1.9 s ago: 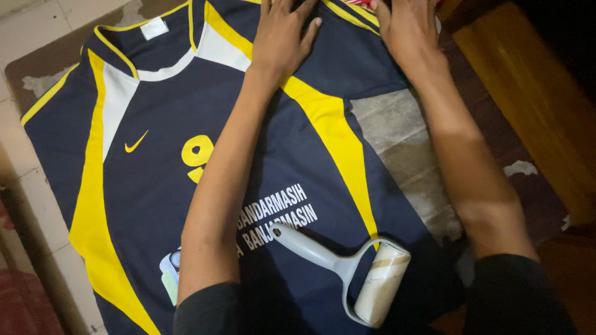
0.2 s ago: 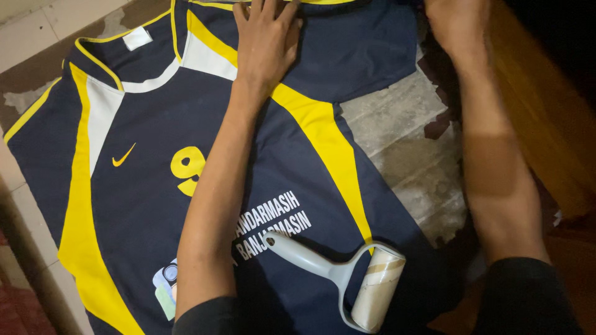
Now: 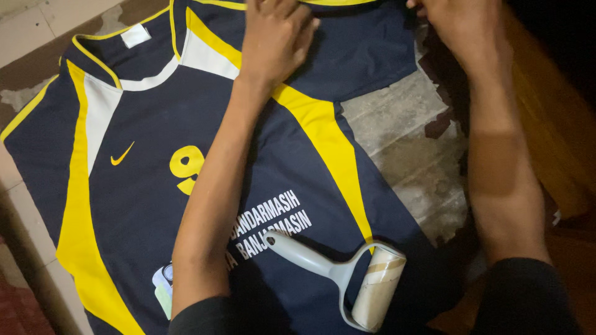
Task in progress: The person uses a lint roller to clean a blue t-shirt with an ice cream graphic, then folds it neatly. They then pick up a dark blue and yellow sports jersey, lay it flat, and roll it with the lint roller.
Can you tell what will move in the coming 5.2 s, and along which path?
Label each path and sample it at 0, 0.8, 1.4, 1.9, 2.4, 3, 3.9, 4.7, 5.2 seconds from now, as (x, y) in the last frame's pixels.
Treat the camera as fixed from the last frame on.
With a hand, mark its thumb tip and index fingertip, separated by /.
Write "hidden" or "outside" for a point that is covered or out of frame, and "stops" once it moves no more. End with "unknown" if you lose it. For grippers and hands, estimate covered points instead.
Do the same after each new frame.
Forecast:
dark blue and yellow sports jersey: (223, 200) (225, 195) (223, 194) (222, 193) (220, 195) (216, 189) (223, 195) (232, 198) (219, 198)
left hand: (317, 28)/(309, 22) (376, 84)/(391, 72) (365, 92)/(387, 69) (371, 96)/(376, 88) (377, 83)/(384, 69) (225, 42)/(215, 23) (22, 193)/outside (90, 154)/(40, 129) unknown
right hand: outside/(426, 7) (407, 17)/(418, 11) (399, 27)/(416, 4) outside outside (287, 84)/(271, 50) (280, 88)/(262, 51) (159, 79)/(141, 55) unknown

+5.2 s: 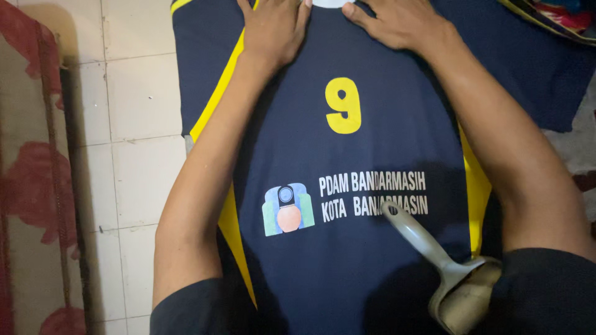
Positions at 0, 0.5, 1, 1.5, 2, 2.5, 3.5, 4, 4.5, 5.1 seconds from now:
dark blue and yellow sports jersey: (350, 152) (346, 143) (346, 135) (352, 141) (352, 133) (351, 139) (353, 133) stops
gray-handled lint roller: (456, 276) (456, 276) (456, 276) (456, 276) (456, 276) (456, 276) (456, 276) (512, 200) (555, 108) outside

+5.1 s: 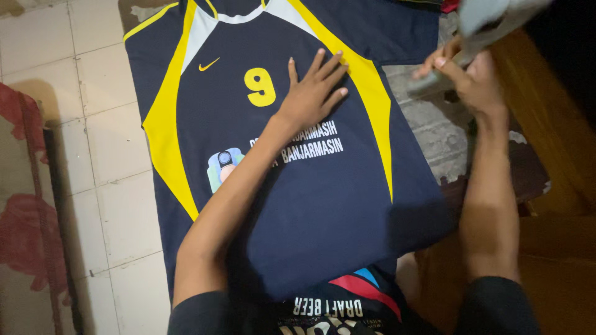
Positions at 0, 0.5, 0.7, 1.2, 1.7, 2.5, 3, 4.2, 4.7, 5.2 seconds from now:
gray-handled lint roller: (475, 33) (388, 109) (372, 124) (401, 125) (406, 136) (435, 122) (443, 121) (364, 84) (360, 85) (354, 105)
left hand: (344, 93)/(344, 65) (325, 100)/(326, 76) (321, 102)/(322, 78) (318, 103)/(318, 79) (314, 101)/(315, 76) (328, 154)/(322, 151) (303, 196)/(305, 189) (296, 89)/(299, 82) (291, 94)/(287, 71) (292, 95)/(288, 72)
right hand: (434, 59)/(440, 61) (401, 120)/(400, 118) (382, 123)/(400, 139) (413, 124)/(428, 139) (421, 134)/(439, 147) (447, 116)/(459, 125) (455, 119)/(469, 129) (388, 110)/(375, 77) (404, 93)/(407, 60) (387, 138)/(393, 100)

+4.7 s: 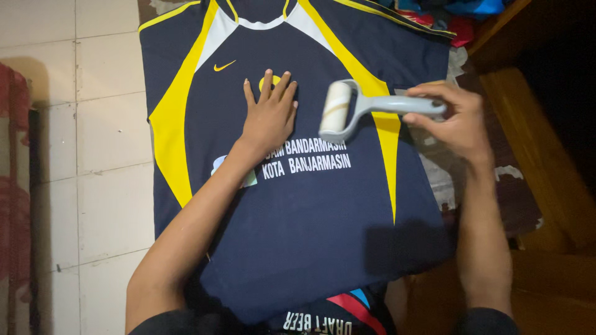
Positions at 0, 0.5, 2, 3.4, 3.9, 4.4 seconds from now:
gray-handled lint roller: (361, 106) (355, 123) (354, 122) (353, 113) (348, 87) (351, 92)
right hand: (401, 119)/(407, 90) (382, 159)/(391, 124) (355, 161)/(357, 141) (361, 147)/(367, 122) (370, 122)/(377, 100) (367, 134)/(376, 110)

